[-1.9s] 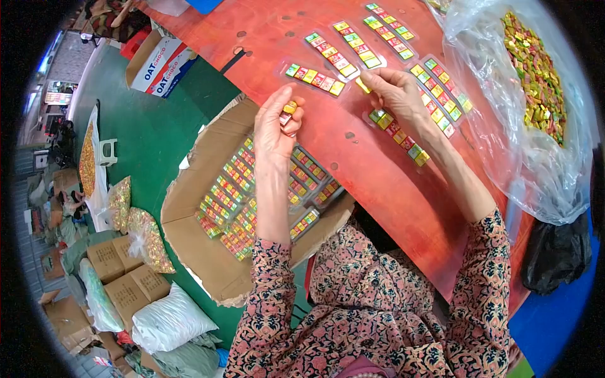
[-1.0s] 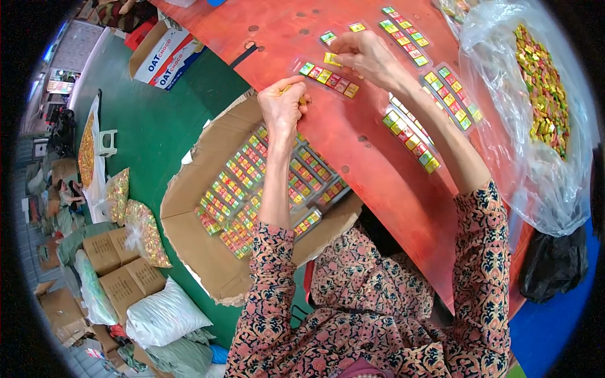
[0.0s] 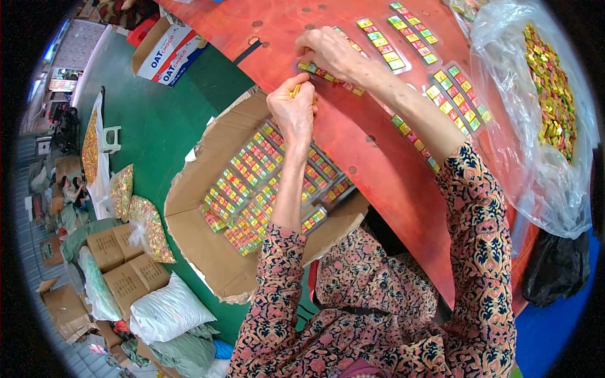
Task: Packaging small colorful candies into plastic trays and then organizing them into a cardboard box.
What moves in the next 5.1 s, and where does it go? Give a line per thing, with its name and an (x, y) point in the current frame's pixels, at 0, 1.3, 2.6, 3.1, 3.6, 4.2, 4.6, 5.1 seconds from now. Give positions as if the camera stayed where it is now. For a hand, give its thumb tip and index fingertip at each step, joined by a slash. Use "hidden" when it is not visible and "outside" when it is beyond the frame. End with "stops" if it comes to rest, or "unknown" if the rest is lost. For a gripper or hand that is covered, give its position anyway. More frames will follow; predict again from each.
yellow wrapped candy: (303, 66) (315, 43) stops
small handful of wrapped candies: (296, 91) (264, 88) hidden hidden hidden hidden hidden hidden
clear plastic tray of candies: (469, 94) (469, 94) (469, 94) (472, 93) (462, 115) (458, 110) (465, 111) (454, 129)
clear plastic tray of candies: (458, 100) (458, 100) (458, 100) (458, 100) (451, 122) (445, 114) hidden hidden
left hand: (307, 84)/(309, 74) (247, 66)/(269, 64) (484, 19)/(484, 27) (445, 95)/(442, 87) (424, 81)/(418, 72) (434, 75)/(434, 70) (442, 71)/(439, 63) (426, 87)/(418, 75)
right hand: (303, 55)/(300, 51) (464, 118)/(463, 102) (482, 114)/(493, 109) (474, 95)/(476, 96) (469, 122)/(469, 126) (466, 123)/(461, 119) (475, 124)/(472, 127) (467, 139)/(463, 140)

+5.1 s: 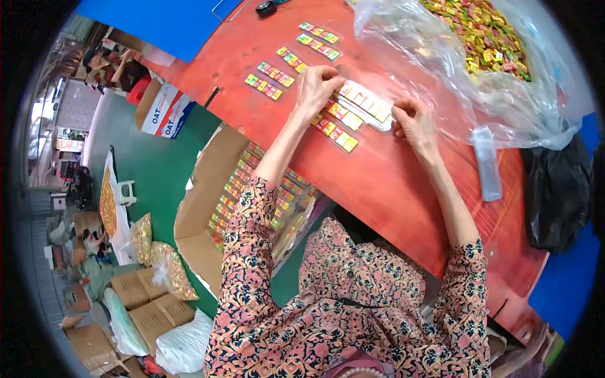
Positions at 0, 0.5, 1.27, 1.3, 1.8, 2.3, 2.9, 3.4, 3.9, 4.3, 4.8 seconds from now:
clear plastic tray of candies: (365, 101) (364, 93) (337, 100) (338, 101) (326, 116) (330, 121) (326, 129) (262, 169) (270, 187) (291, 166) (292, 164)
left hand: (340, 80)/(335, 73) (336, 73)/(335, 70) (314, 81)/(310, 80) (315, 80)/(312, 79) (305, 105)/(297, 87) (314, 141)/(322, 109) (308, 139)/(312, 123) (253, 183)/(246, 170) (271, 206)/(261, 200) (294, 182)/(288, 180) (305, 172)/(292, 173)
right hand: (393, 107)/(393, 110) (385, 108)/(386, 103) (363, 109)/(369, 111) (365, 109)/(370, 111) (349, 133)/(362, 120) (350, 139)/(346, 111) (344, 137)/(326, 107) (280, 168)/(250, 146) (305, 152)/(297, 120) (304, 152)/(296, 127) (307, 150)/(298, 131)

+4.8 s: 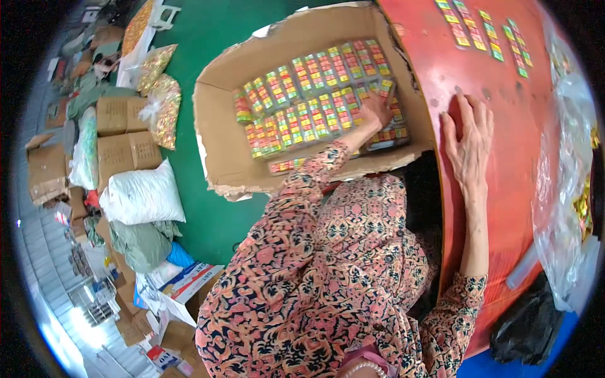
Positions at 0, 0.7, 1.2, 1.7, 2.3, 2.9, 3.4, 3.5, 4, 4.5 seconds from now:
clear plastic tray of candies: (383, 93) (369, 92) (368, 96) hidden hidden hidden hidden hidden hidden hidden
clear plastic tray of candies: (521, 43) (521, 43) (521, 43) (521, 43) (524, 48) (519, 49) (500, 35) stops
left hand: (389, 110)/(376, 99) (394, 100)/(389, 104) (380, 97)/(374, 95) (443, 23)/(432, 4) (446, 24)/(429, 11) (450, 27)/(433, 17) (452, 28)/(434, 17) (452, 28)/(434, 18) (452, 30)/(440, 12) (455, 34)/(440, 13)
right hand: (454, 115)/(464, 94) (452, 117)/(461, 99) (448, 116)/(458, 101) (537, 55)/(539, 57) (532, 59)/(531, 67) (514, 64)/(527, 63) (499, 48)/(512, 49) stops

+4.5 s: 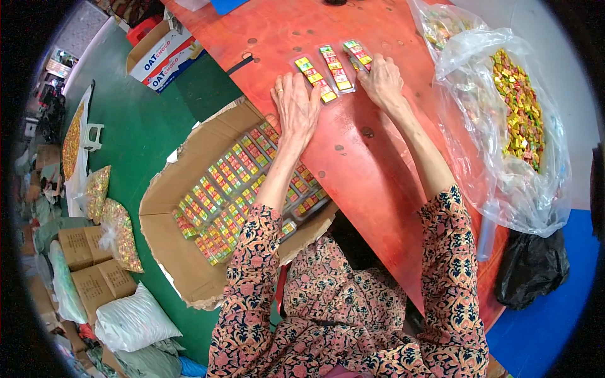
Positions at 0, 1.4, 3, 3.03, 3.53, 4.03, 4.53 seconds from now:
clear plastic tray of candies: (359, 56) (330, 52) (311, 62) (309, 63) (342, 102) (376, 129) (383, 126)
clear plastic tray of candies: (336, 68) (323, 56) hidden hidden hidden hidden hidden
clear plastic tray of candies: (316, 79) (316, 79) (306, 69) (304, 69) hidden hidden hidden
left hand: (318, 88)/(300, 76) (318, 87)/(303, 76) (300, 87)/(300, 80) (300, 87)/(300, 81) (325, 110)/(303, 65) (363, 150)/(364, 111) (366, 150)/(368, 111)
right hand: (361, 71)/(375, 63) (335, 74)/(351, 62) (319, 84)/(333, 67) (320, 86)/(333, 66) (370, 120)/(361, 91) (408, 127)/(410, 98) (432, 111)/(403, 101)

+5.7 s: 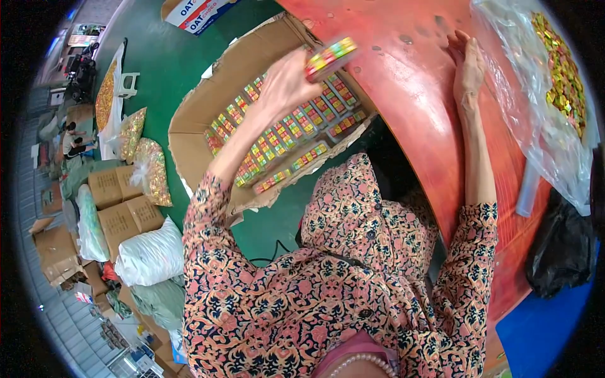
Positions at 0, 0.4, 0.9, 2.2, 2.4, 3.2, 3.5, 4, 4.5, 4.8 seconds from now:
clear plastic tray of candies: (329, 58) (308, 94) (289, 96) (372, 4) (375, 8) (336, 40) (281, 60) (297, 94) (306, 102) (297, 99)
left hand: (315, 86)/(304, 67) (307, 116)/(293, 107) (293, 117)/(282, 113) (350, 55)/(336, 37) (355, 54)/(337, 37) (351, 58)/(346, 65) (314, 67)/(315, 60) (318, 108)/(315, 102) (330, 106)/(327, 105) (334, 101)/(325, 104)
right hand: (474, 40)/(457, 31) (471, 37)/(455, 30) (465, 37)/(453, 29) (454, 38)/(445, 33) (448, 38)/(441, 34) (357, 50)/(364, 44) (320, 58)/(325, 45) (369, 42)/(369, 30) (367, 43)/(365, 32) (367, 44)/(362, 32)

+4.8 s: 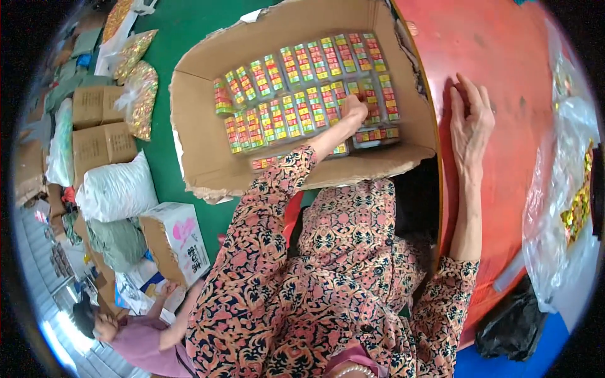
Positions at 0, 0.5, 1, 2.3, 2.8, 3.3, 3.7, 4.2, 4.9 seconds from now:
left hand: (373, 106)/(361, 103) (364, 107)/(358, 107) (370, 109)/(367, 111) (330, 138)/(329, 142) (324, 139)/(326, 141) (321, 136)/(333, 140) (316, 137)/(316, 143) (333, 139)/(329, 140) (329, 135)/(329, 143)

